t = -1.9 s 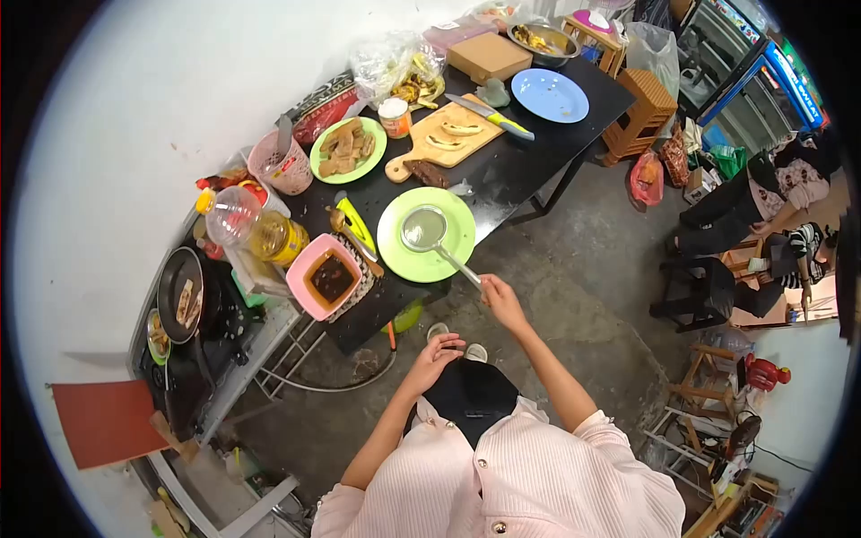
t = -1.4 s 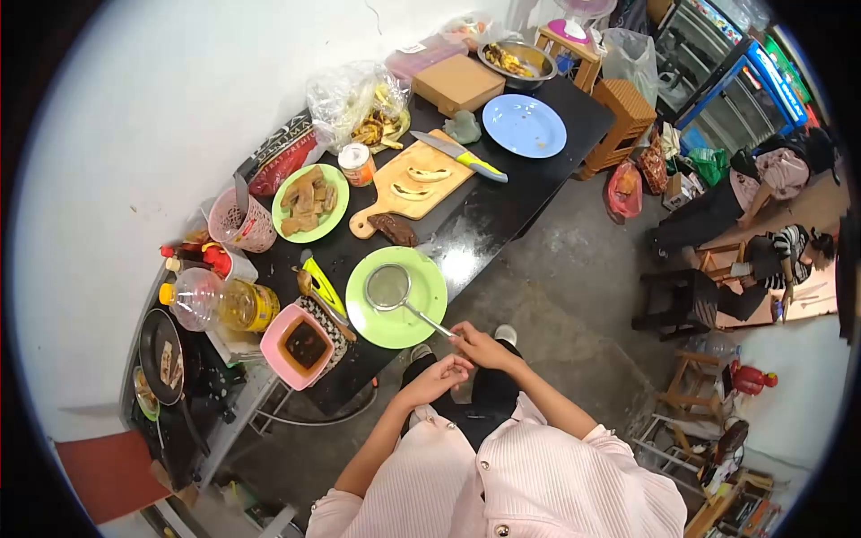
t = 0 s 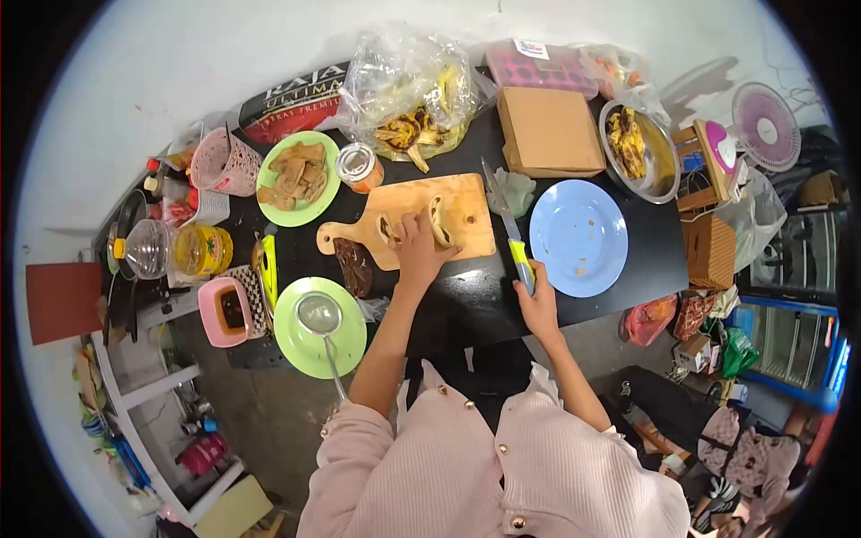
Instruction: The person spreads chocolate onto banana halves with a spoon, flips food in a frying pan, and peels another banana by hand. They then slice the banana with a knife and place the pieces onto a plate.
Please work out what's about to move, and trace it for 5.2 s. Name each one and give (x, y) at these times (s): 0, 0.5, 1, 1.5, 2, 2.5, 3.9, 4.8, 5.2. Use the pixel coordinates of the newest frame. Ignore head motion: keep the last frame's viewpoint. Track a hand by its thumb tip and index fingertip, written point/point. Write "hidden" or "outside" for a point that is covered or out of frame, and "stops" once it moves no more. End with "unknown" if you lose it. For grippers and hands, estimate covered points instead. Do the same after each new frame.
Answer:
large knife with yellow-grey handle: (511, 230) (523, 222) (508, 225) (502, 208) stops
metal spoon: hidden hidden hidden hidden hidden hidden (460, 236) (450, 231) (458, 215)
left hand: (457, 251)/(426, 211) (456, 247)/(438, 198) (454, 249)/(425, 222) (364, 258)/(333, 249) (267, 289)/(258, 280) (255, 286)/(254, 282) (438, 251)/(417, 236) (437, 250)/(423, 246) (437, 250)/(424, 246)
right hand: (516, 283)/(527, 264) (538, 273)/(547, 253) (524, 274)/(532, 254) (509, 260)/(520, 237) (501, 271)/(512, 241) (499, 282)/(511, 246) (490, 242)/(483, 238) (483, 235)/(468, 228) (489, 225)/(476, 216)

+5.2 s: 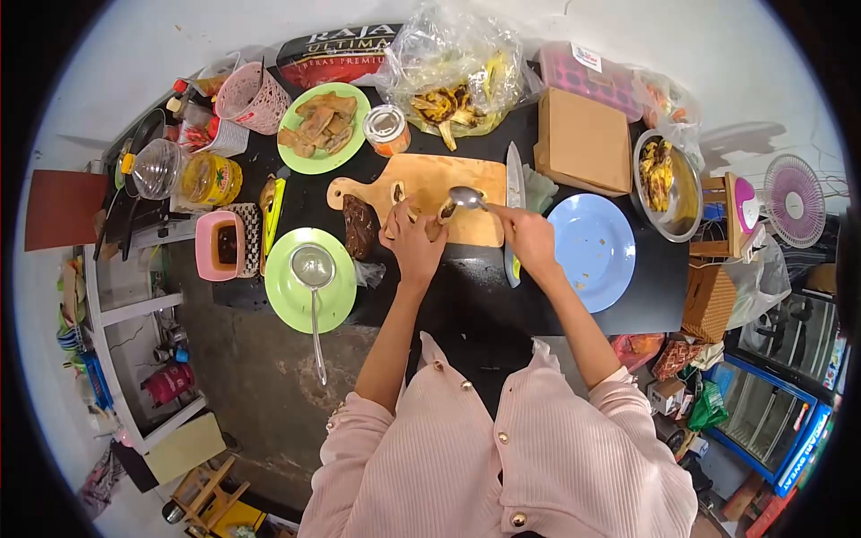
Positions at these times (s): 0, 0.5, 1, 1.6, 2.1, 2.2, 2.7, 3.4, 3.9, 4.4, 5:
metal spoon: (475, 200) (466, 211) (476, 208) (471, 217) (469, 203) (494, 198) (490, 198) (488, 193) (501, 194) (484, 192) (465, 208)
banana half with chocolate: (451, 206) (465, 196) (458, 199) stops
right hand: (504, 218)/(492, 206) (499, 227)/(485, 213) (507, 226)/(494, 212) (504, 235)/(490, 221) (498, 222)/(488, 210) (518, 215)/(509, 205) (515, 218)/(504, 206) (515, 213)/(504, 202) (525, 211)/(517, 203) (515, 210)/(503, 197) (502, 219)/(486, 209)

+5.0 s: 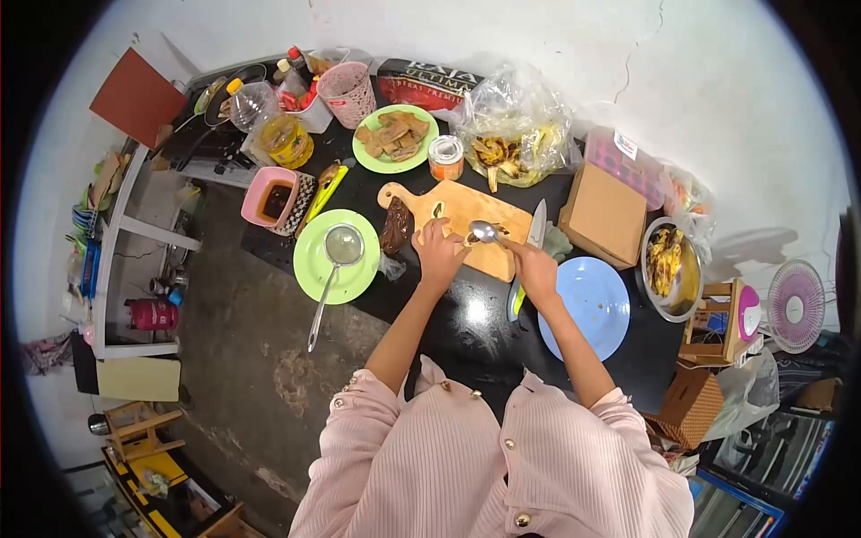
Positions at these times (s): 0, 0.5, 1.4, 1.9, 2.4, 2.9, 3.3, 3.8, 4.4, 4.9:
metal spoon: (490, 235) (502, 232) (513, 233) (524, 237) (482, 243) (496, 238) (512, 226) (500, 228) (485, 238) (493, 226)
left hand: (468, 253)/(461, 243) (468, 253)/(461, 244) (469, 252)/(461, 243) (469, 252)/(461, 244) (468, 252)/(460, 244) (468, 252)/(461, 244) (468, 253)/(461, 243) (468, 252)/(459, 244) (467, 253)/(461, 244) (454, 253)/(426, 230)
right hand: (518, 253)/(507, 242) (528, 251)/(519, 239) (540, 244)/(532, 237) (543, 253)/(535, 248) (500, 266)/(494, 254) (511, 263)/(505, 249) (531, 240)/(524, 235) (515, 241)/(510, 236) (506, 258)/(498, 245) (513, 247)/(511, 242)

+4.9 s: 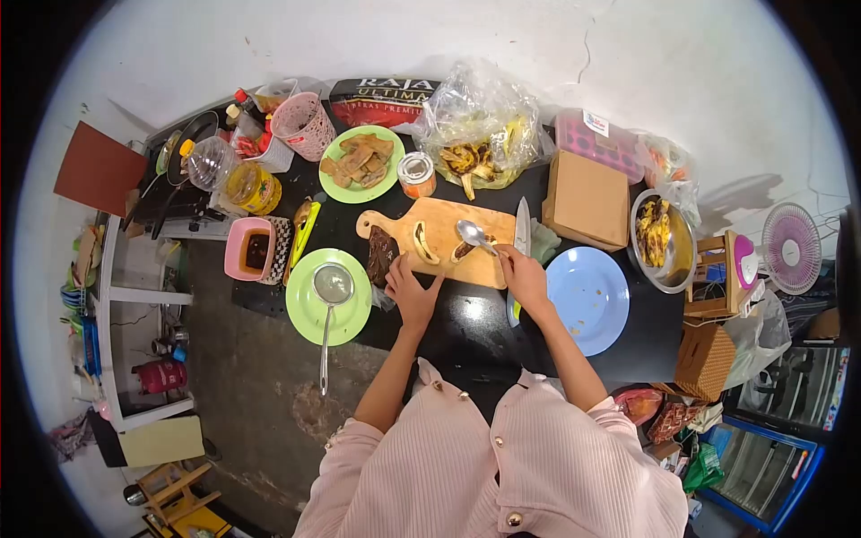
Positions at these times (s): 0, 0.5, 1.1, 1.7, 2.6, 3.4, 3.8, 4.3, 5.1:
metal spoon: (478, 238) (453, 241) (431, 238) (424, 237) (434, 247) (435, 230) (425, 219) (426, 216) (433, 204)
right hand: (502, 256)/(499, 251) (481, 251)/(477, 245) (460, 232)/(451, 231) (455, 231)/(447, 230) (463, 242)/(453, 242) (464, 233)/(457, 232) (453, 223)/(444, 219) (452, 221)/(443, 215) (453, 200)/(447, 201)

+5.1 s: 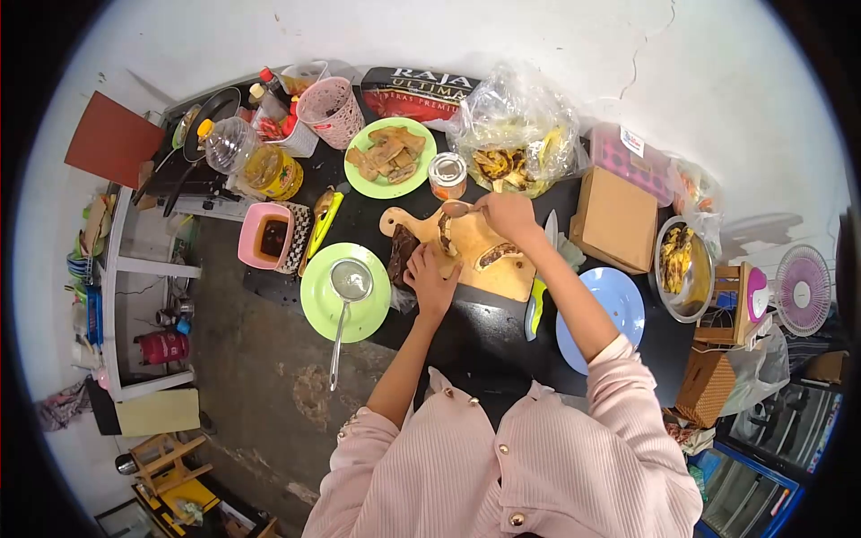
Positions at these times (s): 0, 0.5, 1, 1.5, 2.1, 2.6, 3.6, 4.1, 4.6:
metal spoon: (463, 210) (455, 221) (468, 242) (459, 239) (471, 252) (456, 225) (472, 220) (500, 210) (537, 247)
left hand: (461, 266)/(430, 243) (461, 263)/(424, 238) (463, 269)/(421, 243) (465, 272)/(422, 247) (468, 275)/(426, 246) (466, 280)/(422, 249) (462, 285)/(424, 249) (463, 289)/(426, 252) (479, 294)/(469, 270)
right hand: (484, 207)/(477, 208) (477, 217)/(473, 218) (499, 244)/(484, 241) (491, 240)/(480, 237) (498, 254)/(490, 254) (483, 236)/(475, 228) (497, 240)/(491, 230) (526, 233)/(525, 229) (549, 289)/(553, 277)

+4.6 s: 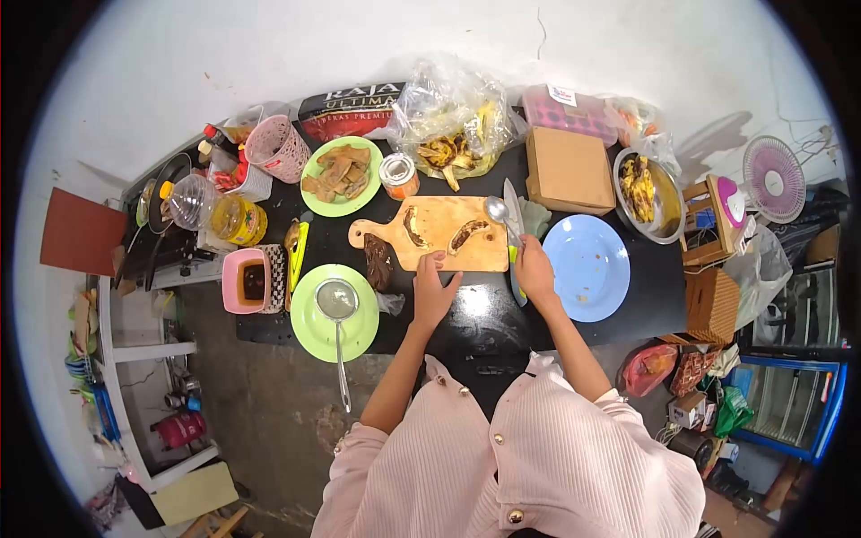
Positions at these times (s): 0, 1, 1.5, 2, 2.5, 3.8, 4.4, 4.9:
metal spoon: (500, 215) (497, 230) (491, 236) (425, 269) (331, 311) (438, 221) (432, 223) (431, 197)
banana half with chocolate: (468, 231) (465, 228) (463, 231) (393, 279) (308, 323) (318, 314) stops
left hand: (459, 274)/(443, 254) (459, 256)/(447, 242) (457, 257)/(446, 241) (403, 304)/(383, 292) (324, 343)/(310, 338) (409, 250)/(399, 230) (410, 252)/(405, 231) (426, 253)/(399, 234)
right hand: (524, 250)/(524, 238) (526, 254)/(516, 241) (520, 254)/(506, 242) (463, 276)/(446, 266) (354, 310)/(344, 306) (469, 223)/(454, 221) (465, 221)/(450, 220) (462, 196)/(449, 194)

